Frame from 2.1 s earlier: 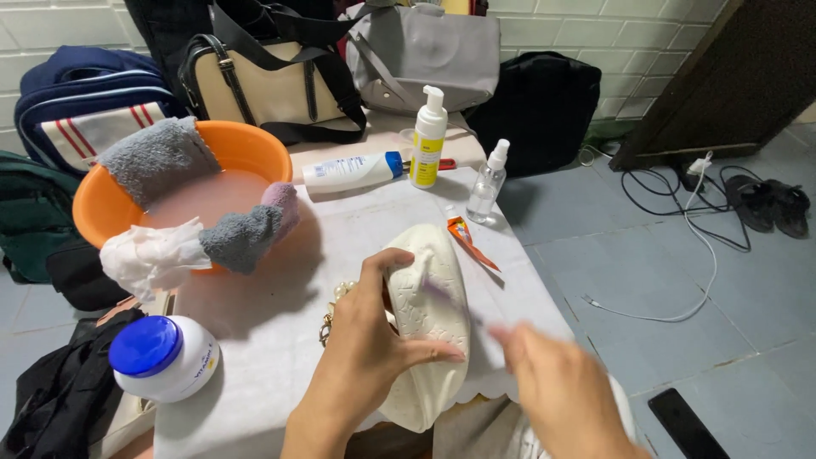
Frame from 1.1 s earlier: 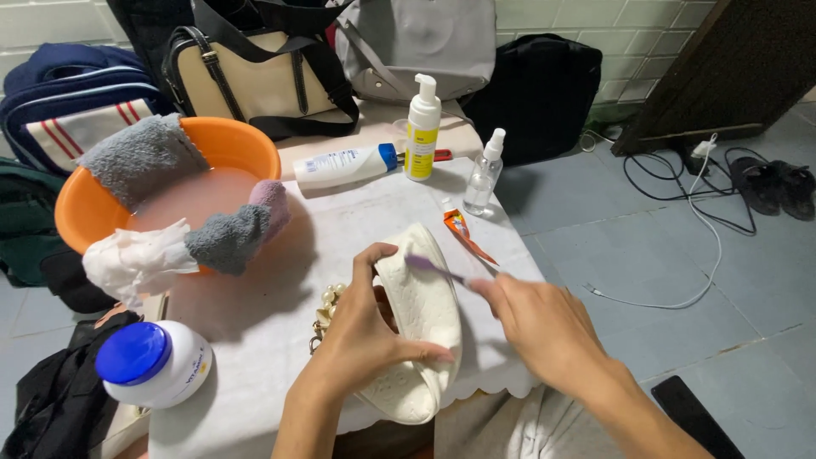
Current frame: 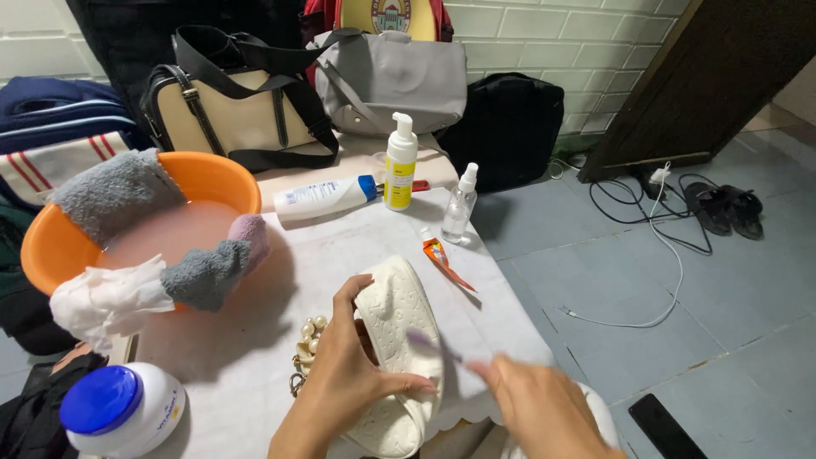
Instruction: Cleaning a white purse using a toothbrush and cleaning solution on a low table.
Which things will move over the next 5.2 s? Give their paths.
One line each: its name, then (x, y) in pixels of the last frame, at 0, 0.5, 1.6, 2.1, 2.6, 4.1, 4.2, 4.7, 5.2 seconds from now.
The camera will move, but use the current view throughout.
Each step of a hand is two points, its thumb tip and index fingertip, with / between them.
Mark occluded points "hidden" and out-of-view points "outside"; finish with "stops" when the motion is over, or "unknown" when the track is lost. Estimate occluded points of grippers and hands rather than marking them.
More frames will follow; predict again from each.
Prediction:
white embossed purse with pearl strap: (400, 351) (397, 348) (395, 346) (392, 347) (388, 347) (351, 318) (356, 322) (356, 325) (355, 349)
purple toothbrush: (459, 361) (470, 388) (447, 318) (427, 287) (461, 352) (405, 296) (392, 309) (399, 307) (400, 301)
left hand: (434, 394)/(366, 277) (433, 390)/(368, 278) (415, 374)/(361, 280) (410, 375)/(363, 282) (409, 373)/(361, 281) (315, 313)/(299, 279) (324, 309)/(304, 280) (321, 317)/(315, 290) (305, 320)/(306, 313)
right hand: (482, 370)/(500, 399) (491, 403)/(499, 423) (466, 337)/(468, 357) (451, 303)/(446, 311) (485, 372)/(484, 382) (417, 309)/(408, 342) (399, 325)/(396, 365) (415, 334)/(396, 328) (408, 310)/(410, 312)

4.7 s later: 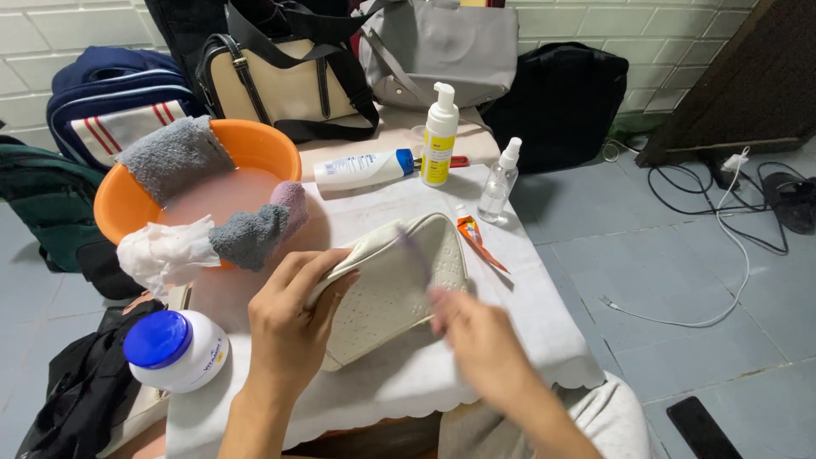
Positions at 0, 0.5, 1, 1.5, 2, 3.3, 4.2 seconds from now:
white embossed purse with pearl strap: (385, 291) (383, 316) (380, 322) (373, 323) (379, 318) (380, 319) (400, 312)
purple toothbrush: (428, 278) (429, 272) (409, 266) (380, 292) (406, 264) (414, 256) (498, 309)
left hand: (351, 280)/(346, 253) (336, 283)/(337, 277) (336, 295)/(334, 287) (331, 299)/(332, 288) (331, 300)/(327, 283) (329, 298)/(325, 282) (420, 398)/(438, 373)
right hand: (442, 305)/(424, 298) (437, 281)/(439, 283) (423, 288)/(408, 264) (388, 311)/(380, 283) (420, 280)/(404, 260) (427, 272)/(414, 261) (505, 336)/(497, 303)

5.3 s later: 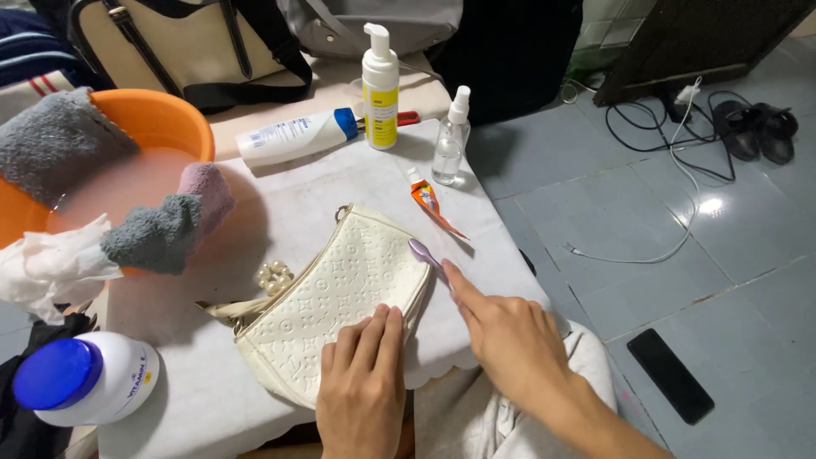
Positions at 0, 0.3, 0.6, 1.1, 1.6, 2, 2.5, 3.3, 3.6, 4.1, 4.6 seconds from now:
purple toothbrush: (441, 270) (438, 303) (433, 324) (359, 367) (353, 349) (360, 332) (346, 352) (391, 267) (392, 258) (379, 234) (380, 241)
left hand: (398, 347)/(394, 308) (402, 338)/(389, 318) (361, 368)/(238, 352) (289, 341)/(235, 304) (269, 321)/(246, 280) (262, 312)/(247, 273) stops
right hand: (466, 306)/(449, 265) (471, 341)/(447, 298) (457, 347)/(457, 349) (377, 383)/(411, 393) (368, 360)/(399, 376) (369, 345)/(396, 359) (355, 365)/(393, 382) (395, 272)/(427, 297) (400, 262)/(429, 284) (381, 239)/(410, 266) (388, 251)/(420, 276)

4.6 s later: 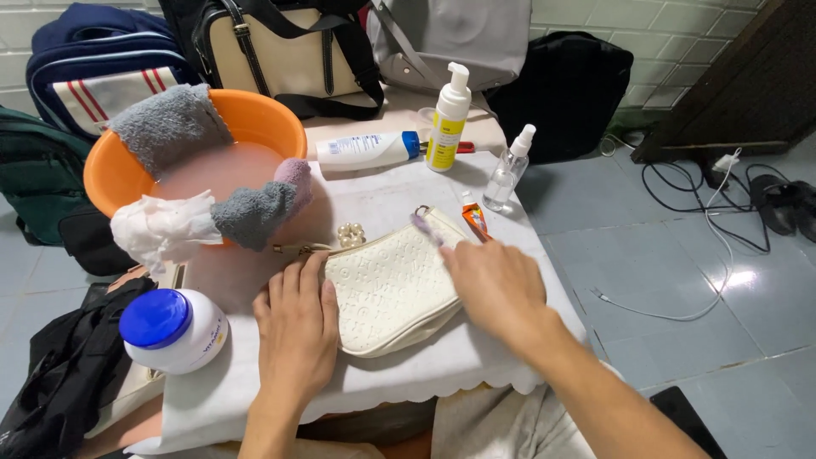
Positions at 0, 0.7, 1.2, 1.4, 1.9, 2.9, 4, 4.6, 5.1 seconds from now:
purple toothbrush: (440, 242) (489, 248) (475, 242) (501, 273) (492, 278) (500, 303) (484, 329) (487, 327) (454, 352)
right hand: (448, 251)/(470, 279) (498, 254)/(515, 282) (481, 248)/(499, 276) (514, 282)/(527, 316) (501, 289)/(517, 327) (507, 319)/(515, 359) (494, 351)/(499, 389) (493, 349)/(496, 384) (461, 375)/(454, 379)

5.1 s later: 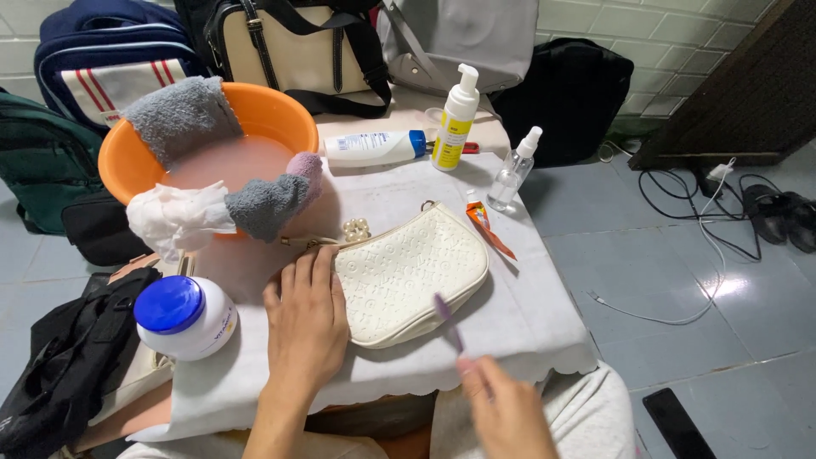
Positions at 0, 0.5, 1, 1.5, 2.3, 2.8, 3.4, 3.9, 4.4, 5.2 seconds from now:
purple toothbrush: (459, 347) (524, 367) (508, 389) (498, 378) (484, 344) (442, 357) (501, 282) (475, 223) (438, 256) (455, 296)
left hand: (337, 283)/(329, 247) (339, 280)/(322, 248) (335, 278)/(320, 249) (356, 287)/(329, 248) (407, 325)/(359, 258) (403, 323)/(358, 259) (399, 332)/(348, 250) (400, 331)/(347, 249) stops
right hand: (466, 369)/(457, 373) (528, 399)/(511, 425) (517, 418)/(494, 451) (504, 408)/(487, 433) (495, 369)/(470, 384) (451, 379)/(441, 409) (512, 298)/(515, 334) (483, 230)/(495, 258) (445, 266)/(469, 287) (467, 307)/(490, 344)

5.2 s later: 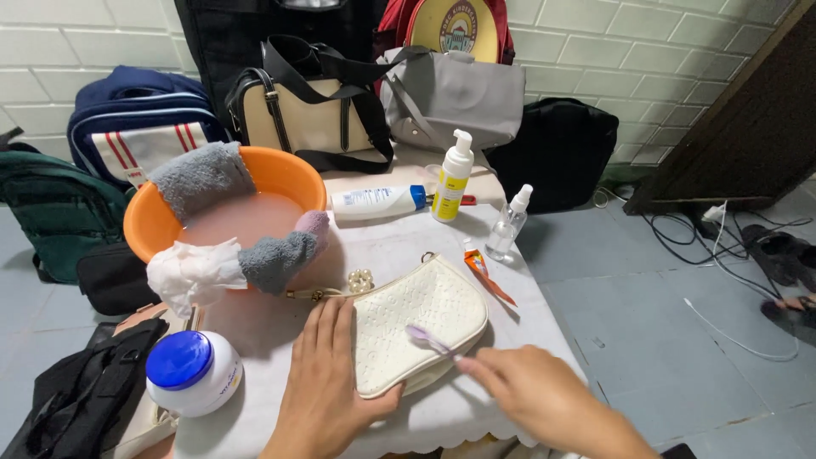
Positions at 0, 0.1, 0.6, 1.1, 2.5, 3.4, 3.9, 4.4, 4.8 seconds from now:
white embossed purse with pearl strap: (414, 324) (414, 322) (397, 321) (396, 325) (395, 327) (400, 325) (402, 331) stops
purple toothbrush: (451, 353) (490, 321) (497, 291) (514, 342) (501, 354) (435, 430) outside (440, 397) (460, 388)
left hand: (397, 390)/(347, 302) (407, 392)/(347, 296) (487, 330)/(427, 259) (485, 319)/(428, 259) (465, 307)/(428, 268) stops
right hand: (464, 365)/(488, 403) (514, 338)/(502, 360) (505, 300)/(521, 336) (525, 355)/(549, 393) (508, 372)/(524, 405) (442, 458)/outside outside (451, 402)/(455, 400) (466, 389)/(481, 394)

